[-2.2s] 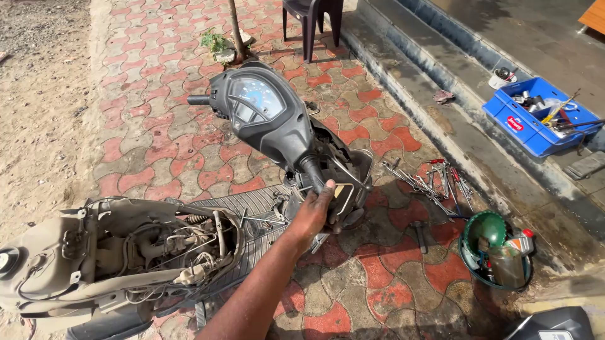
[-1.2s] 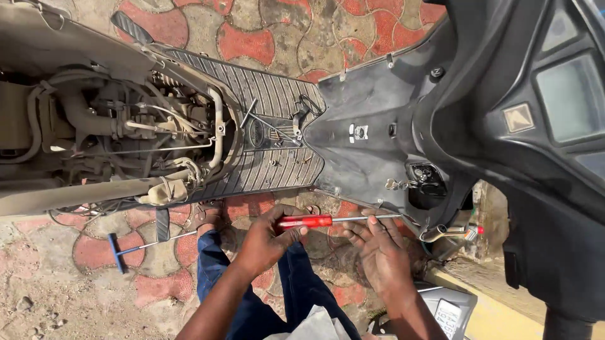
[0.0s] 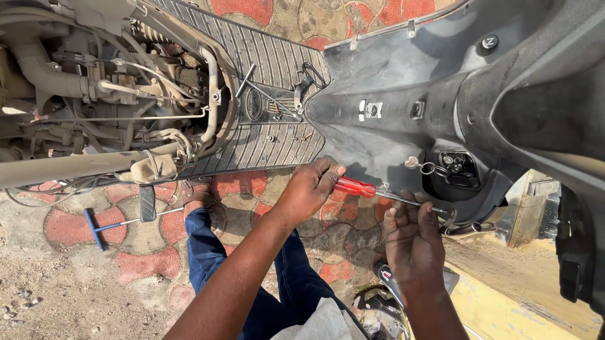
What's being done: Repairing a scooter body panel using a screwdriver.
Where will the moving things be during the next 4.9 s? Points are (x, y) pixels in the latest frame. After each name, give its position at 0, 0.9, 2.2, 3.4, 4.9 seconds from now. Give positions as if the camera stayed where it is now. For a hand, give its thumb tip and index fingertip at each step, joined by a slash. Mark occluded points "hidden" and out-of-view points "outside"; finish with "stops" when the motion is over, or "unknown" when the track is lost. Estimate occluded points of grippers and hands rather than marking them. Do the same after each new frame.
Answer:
red-handled screwdriver: (373, 192) (389, 228) (413, 278) (418, 282) (411, 277)
left hand: (342, 171)/(337, 183) (366, 199)/(357, 216) (366, 284)/(363, 268) (364, 274)/(370, 252) (355, 289)/(364, 259)
right hand: (430, 206)/(419, 198) (421, 240)/(415, 223) (473, 285)/(463, 272) (469, 301)/(459, 284) (446, 275)/(446, 258)

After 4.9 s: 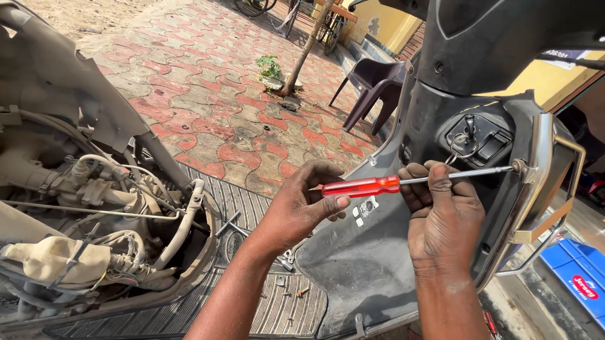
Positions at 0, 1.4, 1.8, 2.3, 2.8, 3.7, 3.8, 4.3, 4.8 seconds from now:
red-handled screwdriver: (403, 182) (404, 169) (408, 172) (405, 170) (401, 166) (321, 149) (322, 152) (321, 154) (318, 159)
small metal screw: (516, 167) (516, 167) (516, 167) (516, 167) (516, 167) hidden hidden hidden (355, 205)
left hand: (340, 190)/(343, 185) (343, 166)/(336, 190) (340, 166)/(336, 191) (354, 172)/(340, 169) (350, 160)/(345, 170) (257, 120)/(264, 144) (259, 121)/(264, 146) (259, 125)/(263, 150) (259, 127)/(262, 151)
right hand: (438, 170)/(431, 166) (456, 156)/(444, 151) (464, 155)/(449, 153) (455, 152)/(443, 153) (487, 147)/(466, 144) (493, 193)/(491, 193) (490, 198)/(490, 197) (490, 181)/(488, 184) (349, 214)/(352, 213)

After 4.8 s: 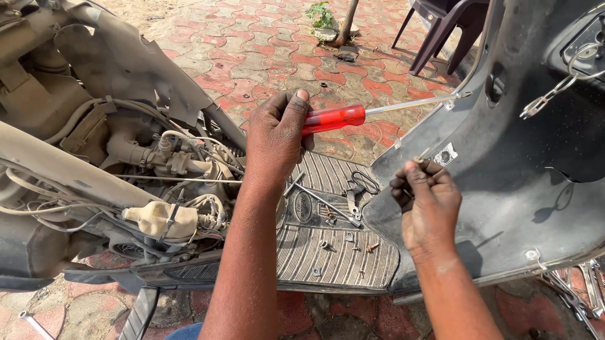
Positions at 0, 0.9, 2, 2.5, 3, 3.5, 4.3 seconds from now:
red-handled screwdriver: (371, 111) (436, 199) (441, 197) (445, 191) (446, 189) (444, 192) (437, 189)
small metal screw: (422, 156) hidden hidden hidden (438, 197) (445, 195) (456, 192)
left hand: (303, 91)/(310, 116) (407, 198)/(398, 185) (423, 171)/(407, 185) (414, 165)/(399, 177) (431, 172)/(398, 183) (421, 168)/(390, 181) (418, 167)/(390, 177)
right hand: (416, 166)/(419, 165) (496, 207)/(475, 205) (500, 203)/(479, 202) (450, 195)/(436, 181) (464, 190)/(438, 183) (463, 193)/(448, 182) (470, 198)/(457, 189)

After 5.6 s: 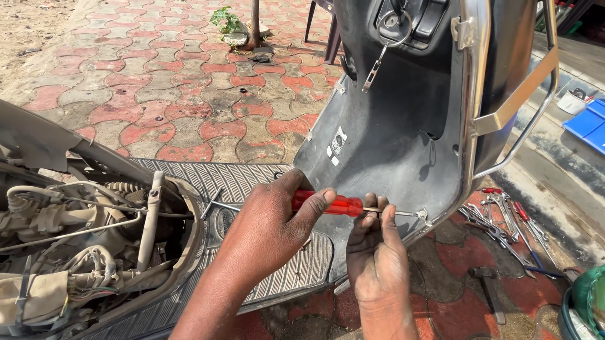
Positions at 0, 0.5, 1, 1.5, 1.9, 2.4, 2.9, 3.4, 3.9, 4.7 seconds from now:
red-handled screwdriver: (357, 208) (355, 204) (360, 199) (358, 207) (350, 215) (251, 195) (257, 218) (264, 221) (291, 273) (296, 272)
small metal screw: (420, 214) (420, 214) (420, 214) (420, 214) (420, 214) (416, 228) (412, 242) (301, 248) hidden hidden
left hand: (339, 197)/(309, 203) (331, 191)/(307, 198) (336, 199)/(309, 193) (338, 192)/(316, 195) (330, 203)/(310, 210) (222, 170)/(209, 182) (238, 187)/(217, 200) (246, 193)/(228, 201) (272, 271)/(259, 273) (269, 289)/(265, 269)
right hand: (394, 207)/(381, 205) (392, 210)/(380, 204) (398, 211)/(384, 206) (398, 205)/(381, 200) (415, 216)/(391, 205) (425, 235)/(411, 229) (418, 238)/(417, 225) (309, 251)/(307, 246) (320, 265)/(308, 267) (326, 266)/(316, 267)

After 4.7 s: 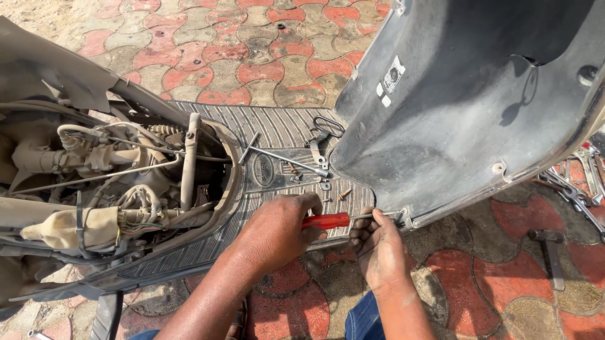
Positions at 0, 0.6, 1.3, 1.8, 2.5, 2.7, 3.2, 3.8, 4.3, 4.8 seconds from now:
red-handled screwdriver: (347, 219) (342, 216) (344, 221) (346, 225) (357, 217) (352, 220) (353, 219) (361, 216) (364, 214) (362, 207)
chrome side guard: (579, 137) (579, 137) (579, 137) (579, 137) (579, 137) (579, 137) (579, 137) (579, 137) (579, 137) (291, 133)
left hand: (321, 237)/(314, 216) (322, 212)/(315, 210) (307, 199)/(305, 213) (311, 202)/(303, 207) (316, 198)/(296, 229) (324, 209)/(303, 223) (327, 220)/(310, 217) (329, 215)/(310, 214) (338, 211)/(321, 209) (351, 207)/(327, 202)
right hand: (379, 211)/(367, 213) (380, 211)/(370, 211) (357, 217)/(341, 209) (353, 205)/(337, 207) (380, 212)/(360, 200) (375, 210)/(364, 209) (372, 211)/(360, 215) (376, 209)/(364, 216) (381, 207)/(367, 210) (391, 243)/(389, 247)

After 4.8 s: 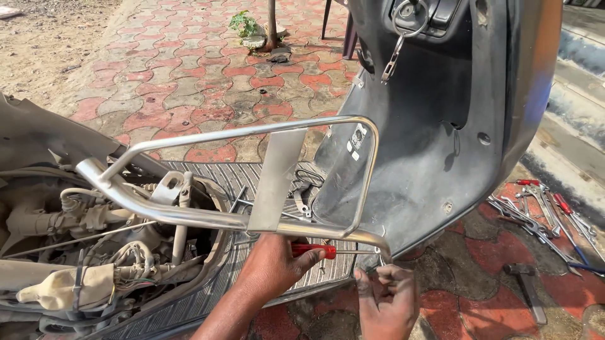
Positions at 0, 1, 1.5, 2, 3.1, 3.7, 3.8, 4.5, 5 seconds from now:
red-handled screwdriver: (331, 251) (317, 245) (302, 256) (278, 225) (280, 239) stops
chrome side guard: (272, 194) (475, 157) (470, 160) (466, 161) (498, 137) (507, 107) (520, 111) (519, 128) (521, 129)
left hand: (325, 253)/(305, 249) (320, 250)/(298, 240) (288, 245)/(278, 245) (267, 227)/(255, 223) (379, 256)/(373, 248) (378, 246)/(372, 246) (377, 244)/(371, 249) (378, 246)/(372, 252) (377, 245)/(371, 244)
right hand: (365, 288)/(364, 292) (431, 203)/(426, 216) (426, 204)/(420, 218) (425, 205)/(420, 219) (442, 205)/(452, 213) (445, 215)/(454, 218) (451, 216)/(458, 215) (448, 214)/(453, 209) (449, 213)/(452, 208)

